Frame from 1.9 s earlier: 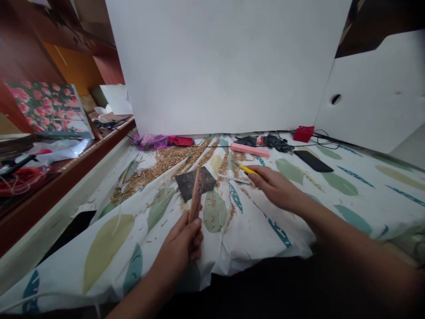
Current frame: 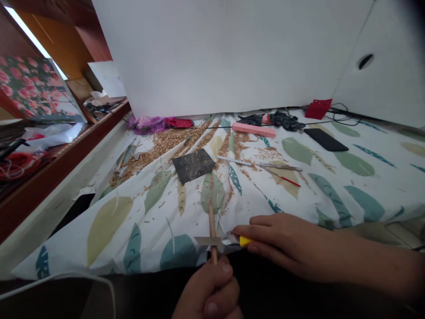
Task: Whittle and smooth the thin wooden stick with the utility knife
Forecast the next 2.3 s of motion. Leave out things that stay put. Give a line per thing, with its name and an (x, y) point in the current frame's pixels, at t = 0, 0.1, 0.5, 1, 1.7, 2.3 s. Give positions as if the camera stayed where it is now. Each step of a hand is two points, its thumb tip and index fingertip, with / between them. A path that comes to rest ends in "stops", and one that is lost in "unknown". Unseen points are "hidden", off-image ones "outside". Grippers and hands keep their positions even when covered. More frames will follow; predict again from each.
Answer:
thin wooden stick: hidden (213, 240) (211, 242) (209, 244) (210, 257) (215, 264)
yellow utility knife: (243, 241) (242, 235) (251, 198) (235, 236) (239, 213) (246, 228)
right hand: (251, 246)/(232, 238) (248, 242)/(231, 236) (254, 206)/(240, 195) (245, 243)/(227, 234) (246, 217)/(234, 207) (257, 234)/(240, 217)

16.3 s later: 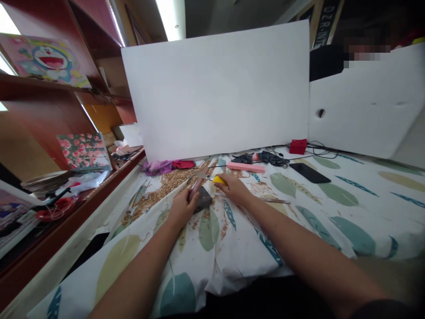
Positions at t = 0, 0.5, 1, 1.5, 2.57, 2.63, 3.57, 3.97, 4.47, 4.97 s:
thin wooden stick: (195, 190) (194, 188) (189, 185) (193, 186) (188, 224) (187, 227) (183, 234) (187, 240) (177, 229) (195, 242)
yellow utility knife: (217, 180) (214, 183) (250, 157) (217, 170) (214, 201) (210, 198) (201, 204) (202, 201) (197, 204) (208, 201)
right hand: (215, 184)/(214, 179) (213, 188)/(212, 182) (243, 159)/(243, 159) (213, 173)/(216, 178) (207, 185)/(219, 196) (205, 185)/(216, 194) (193, 193)/(206, 201) (205, 173)/(214, 182) (188, 198)/(196, 202) (196, 186)/(208, 194)

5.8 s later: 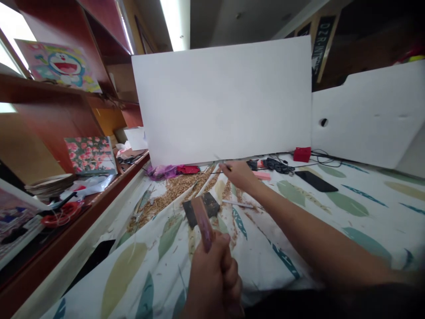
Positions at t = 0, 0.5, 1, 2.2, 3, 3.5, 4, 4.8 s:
thin wooden stick: (209, 244) (210, 242) (216, 247) (214, 245) (221, 254) (218, 253) (204, 233) (218, 248)
yellow utility knife: (226, 166) (217, 211) (227, 214) (226, 187) (226, 216) (221, 213) (221, 173) (224, 206)
left hand: (224, 226)/(212, 246) (227, 236)/(217, 251) (240, 239)/(223, 258) (235, 237)/(221, 254) (246, 247)/(228, 265) (244, 246)/(225, 266) (223, 225)/(210, 243) (243, 243)/(226, 263)
right hand: (222, 165)/(226, 173) (210, 204)/(219, 211) (221, 200)/(229, 207) (219, 186)/(224, 190) (218, 203)/(226, 209) (213, 201)/(220, 206) (219, 173)/(224, 176) (217, 192)/(225, 198)

